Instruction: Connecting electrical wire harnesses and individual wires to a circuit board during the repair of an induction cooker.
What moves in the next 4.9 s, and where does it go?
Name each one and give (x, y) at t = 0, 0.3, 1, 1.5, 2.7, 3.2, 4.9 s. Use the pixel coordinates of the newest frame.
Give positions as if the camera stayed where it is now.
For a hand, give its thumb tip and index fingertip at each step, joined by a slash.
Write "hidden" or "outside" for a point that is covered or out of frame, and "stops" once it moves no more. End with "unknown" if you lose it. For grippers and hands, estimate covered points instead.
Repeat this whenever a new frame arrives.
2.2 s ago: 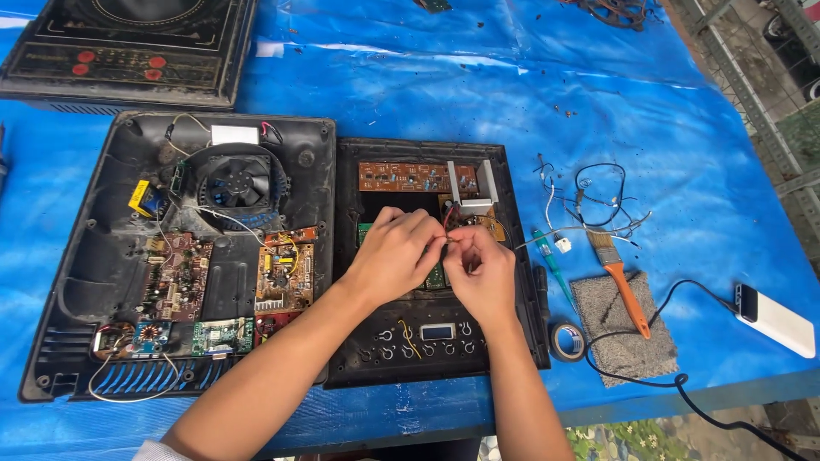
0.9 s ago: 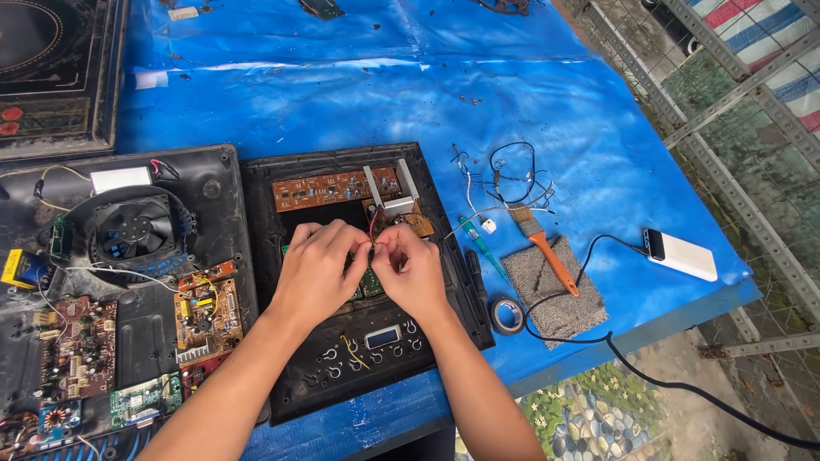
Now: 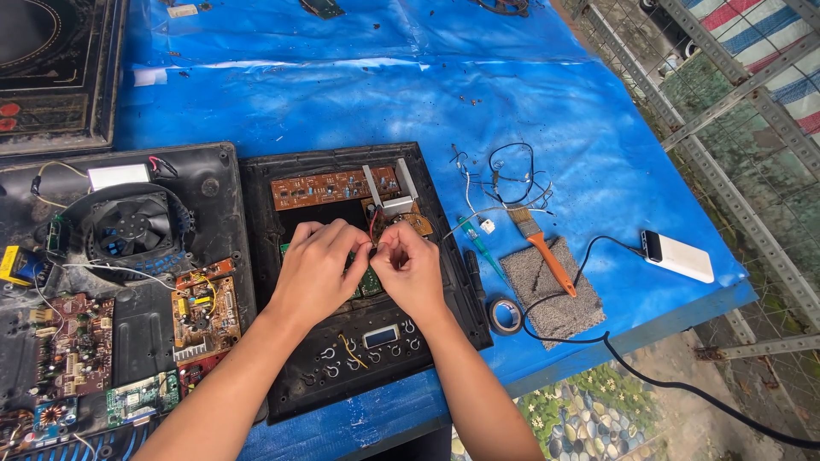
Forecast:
red and black wire harness: (372, 223) (369, 222) (370, 221) (368, 221) (369, 222) (369, 223) (354, 227)
left hand: (363, 244)/(363, 252) (358, 242)/(358, 252) (359, 242)/(359, 251) (358, 243)/(358, 251) (363, 246)/(362, 255) (361, 246)/(360, 254) (346, 245)/(343, 256)

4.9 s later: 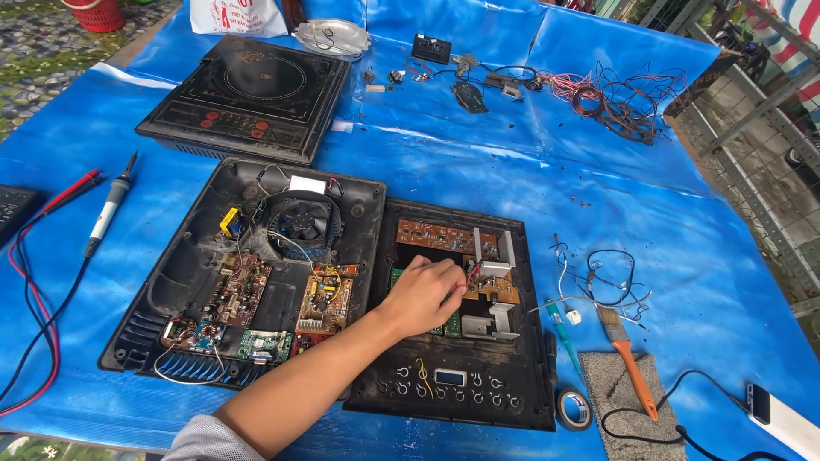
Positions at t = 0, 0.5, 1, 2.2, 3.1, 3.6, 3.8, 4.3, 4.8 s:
left hand: (460, 287)/(454, 295) (462, 288)/(456, 296) (462, 285)/(456, 293) (462, 276)/(462, 279) stops

